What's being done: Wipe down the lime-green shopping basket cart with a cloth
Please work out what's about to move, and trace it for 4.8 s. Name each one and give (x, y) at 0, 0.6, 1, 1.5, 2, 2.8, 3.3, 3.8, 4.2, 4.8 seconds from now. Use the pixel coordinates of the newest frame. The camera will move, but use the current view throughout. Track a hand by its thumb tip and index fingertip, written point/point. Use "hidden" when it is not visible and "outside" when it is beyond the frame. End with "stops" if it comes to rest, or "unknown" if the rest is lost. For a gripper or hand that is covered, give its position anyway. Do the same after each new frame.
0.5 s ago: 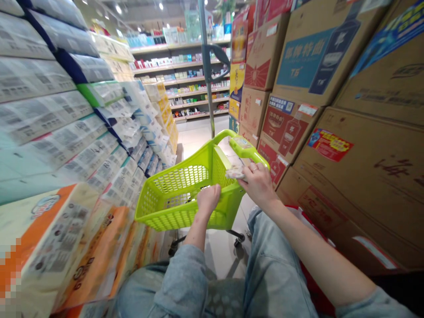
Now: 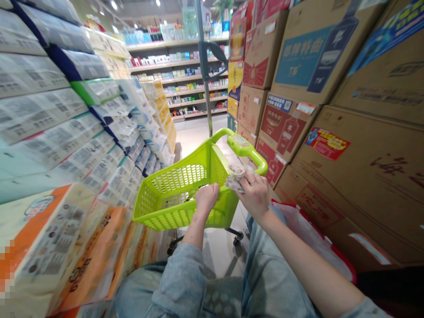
lime-green shopping basket cart: (197, 187) (198, 185) (198, 183) (198, 182) (199, 180) (201, 178) (202, 177) (202, 176) (204, 175) (206, 176)
crumpled pale cloth: (238, 178) (255, 172) (243, 183) (237, 170) (221, 180) (231, 168) (214, 186) (243, 174) (242, 187) (236, 188)
left hand: (215, 185)/(215, 194) (215, 183)/(215, 193) (215, 181)/(215, 190) (201, 185)/(204, 191) (197, 191)/(196, 199) (199, 190)/(198, 198) (200, 189)/(199, 196) (202, 189)/(200, 197) (207, 188)/(204, 195) (216, 187)/(212, 194)
right hand: (235, 185)/(240, 183) (249, 183)/(252, 180) (240, 188)/(241, 185) (236, 174)/(235, 167) (218, 186)/(217, 175) (234, 174)/(231, 167) (222, 187)/(213, 178) (238, 179)/(246, 167) (235, 189)/(240, 181) unknown

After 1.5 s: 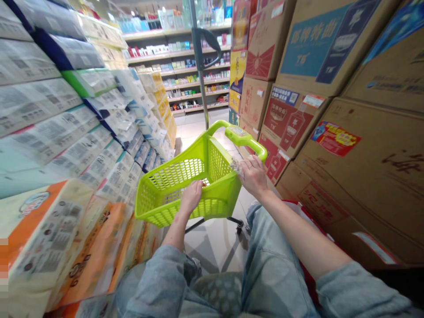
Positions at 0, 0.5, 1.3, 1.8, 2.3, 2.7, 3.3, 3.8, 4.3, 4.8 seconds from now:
lime-green shopping basket cart: (199, 178) (200, 177) (201, 175) (202, 173) (203, 172) (204, 172) (207, 172) (207, 173) (205, 172) (203, 172)
crumpled pale cloth: (238, 166) (222, 177) (232, 165) (215, 183) (245, 171) (244, 184) (237, 184) (231, 184) (234, 184) (213, 191)
left hand: (201, 182)/(205, 188) (198, 188)/(197, 196) (199, 186)/(199, 195) (200, 186)/(199, 192) (203, 186)/(201, 194) (207, 184)/(204, 192) (217, 183)/(213, 191) (216, 182)/(213, 190) (202, 191)/(204, 193) (205, 191)/(205, 195)
right hand: (238, 171)/(237, 164) (219, 183)/(218, 171) (236, 170)/(233, 164) (223, 184)/(214, 174) (239, 176)/(248, 163) (236, 186)/(241, 177) unknown

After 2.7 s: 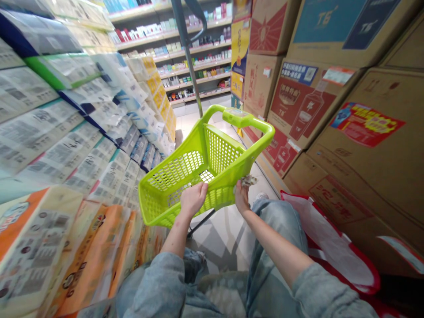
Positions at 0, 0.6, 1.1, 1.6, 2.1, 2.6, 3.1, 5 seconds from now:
crumpled pale cloth: (248, 181) (240, 181) (234, 182) (237, 181) (212, 191) (237, 181) (224, 184) (204, 194)
left hand: (206, 184)/(204, 192) (216, 183)/(213, 191) (215, 182)/(213, 190) (200, 192)/(203, 193) (204, 192)/(204, 196) (204, 193)/(203, 197) (205, 191)/(205, 194) (175, 195)/(194, 195)

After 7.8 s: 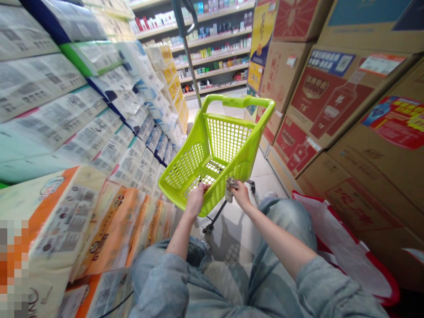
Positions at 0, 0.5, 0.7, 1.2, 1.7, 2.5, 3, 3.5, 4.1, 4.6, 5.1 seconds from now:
crumpled pale cloth: (231, 187) (238, 171) (239, 170) (236, 174) (235, 180) (224, 195) (220, 197) (219, 198) (219, 209) (217, 205) (213, 207)
right hand: (232, 186)/(232, 183) (238, 172)/(237, 172) (238, 170)/(237, 171) (237, 173)/(234, 171) (235, 181)/(234, 179) (225, 195)/(223, 195) (221, 196)/(218, 197) (220, 198)/(217, 197) (218, 207)/(215, 205) (217, 204)/(216, 201) (213, 207)/(208, 202)

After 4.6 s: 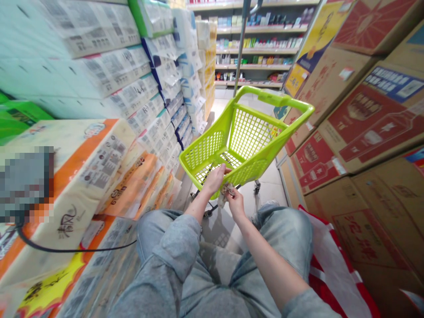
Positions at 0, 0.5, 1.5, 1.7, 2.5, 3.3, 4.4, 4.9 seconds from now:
lime-green shopping basket cart: (238, 143) (239, 144) (238, 147) (239, 146) (242, 147) (241, 155) (238, 150) (231, 145)
crumpled pale cloth: (226, 193) (224, 192) (238, 171) (241, 166) (245, 162) (245, 173) (245, 183) (246, 172)
left hand: (224, 164)/(232, 172) (222, 163)/(232, 171) (223, 164)/(233, 169) (221, 165)/(229, 169) (221, 165)/(225, 164) (219, 178)/(217, 180) (230, 186)/(226, 191) (231, 183)/(220, 190)
right hand: (227, 191)/(226, 189) (224, 193)/(220, 187) (243, 172)/(239, 168) (244, 167)/(242, 168) (246, 161)/(246, 165) (245, 171)/(247, 179) (245, 180)/(246, 188) (246, 168)/(245, 176)

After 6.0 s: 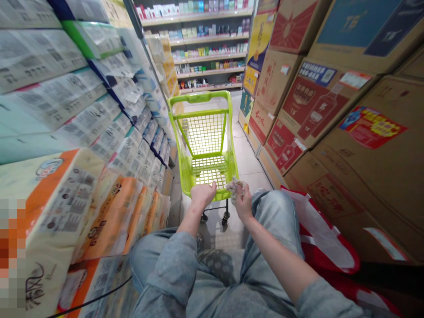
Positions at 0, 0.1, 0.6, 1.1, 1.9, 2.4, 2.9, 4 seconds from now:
crumpled pale cloth: (235, 189) (247, 187) (241, 188) (235, 199) (242, 192) (232, 179) (226, 181) (233, 195)
left hand: (215, 183)/(209, 192) (217, 182)/(211, 192) (221, 179)/(214, 190) (222, 179)/(215, 189) (226, 183)/(219, 188) (220, 184)/(222, 181) (212, 182)/(210, 187) (219, 180)/(216, 185)
right hand: (239, 186)/(235, 186) (250, 186)/(245, 187) (242, 188)/(240, 188) (237, 197)/(234, 195) (242, 193)/(240, 188) (234, 179)/(231, 180) (228, 183)/(224, 182) (239, 195)/(236, 189)

